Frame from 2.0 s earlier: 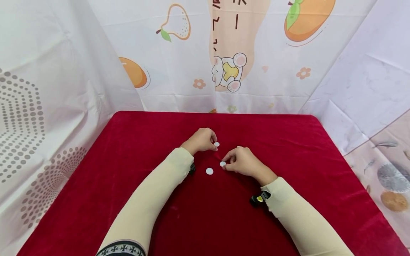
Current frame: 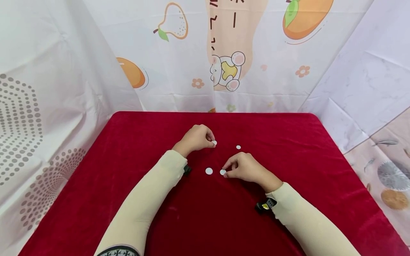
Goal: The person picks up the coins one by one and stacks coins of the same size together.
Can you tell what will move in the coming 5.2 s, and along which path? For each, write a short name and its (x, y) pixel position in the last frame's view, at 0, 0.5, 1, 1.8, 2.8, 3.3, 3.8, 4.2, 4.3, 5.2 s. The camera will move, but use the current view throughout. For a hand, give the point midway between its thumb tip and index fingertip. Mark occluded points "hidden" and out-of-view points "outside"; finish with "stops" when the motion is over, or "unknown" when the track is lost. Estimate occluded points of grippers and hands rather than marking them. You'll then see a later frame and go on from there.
medium silver coin: (215, 143) (213, 144) (213, 146) (218, 151) (221, 160) (222, 168) (223, 171) stops
left hand: (213, 145) (212, 146) (212, 148) (216, 154) (219, 162) (220, 171) (221, 176) (220, 176) (219, 176) (217, 174)

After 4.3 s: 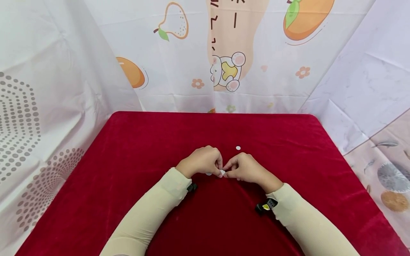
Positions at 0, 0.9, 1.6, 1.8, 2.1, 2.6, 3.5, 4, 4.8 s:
right hand: (223, 176) (223, 175) (223, 175) (224, 176) (224, 175) (226, 172) (232, 164) (234, 161) (236, 163)

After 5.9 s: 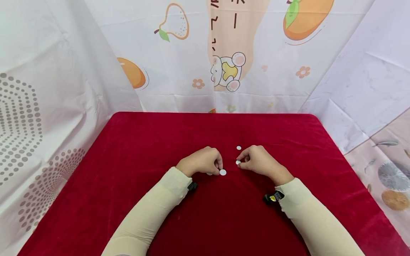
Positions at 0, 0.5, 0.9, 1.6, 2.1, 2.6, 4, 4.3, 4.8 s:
small silver coin: (238, 162) (238, 163) (238, 164) (237, 168) (236, 172) stops
left hand: (218, 174) (218, 174) (218, 174) (218, 174) (218, 175) (218, 174) (216, 173) (218, 169) (225, 167)
right hand: (237, 165) (237, 165) (238, 166) (238, 171) (236, 174) stops

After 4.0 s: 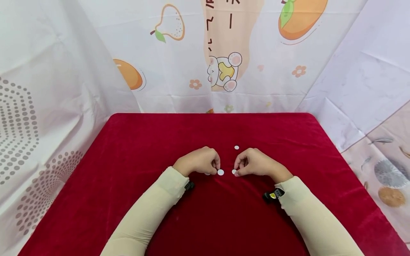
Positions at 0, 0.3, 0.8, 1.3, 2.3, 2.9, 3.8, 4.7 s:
left hand: (214, 173) (215, 169) (222, 167) (227, 167) (230, 160) (233, 151) stops

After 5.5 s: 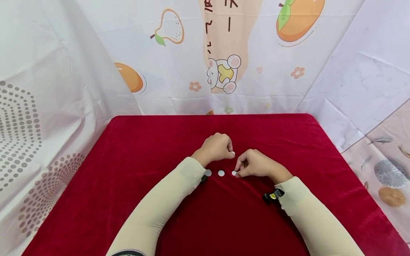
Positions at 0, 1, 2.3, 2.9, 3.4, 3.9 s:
small silver coin: (233, 153) (232, 165) (234, 173) stops
left hand: (230, 155) (229, 167) (231, 177) stops

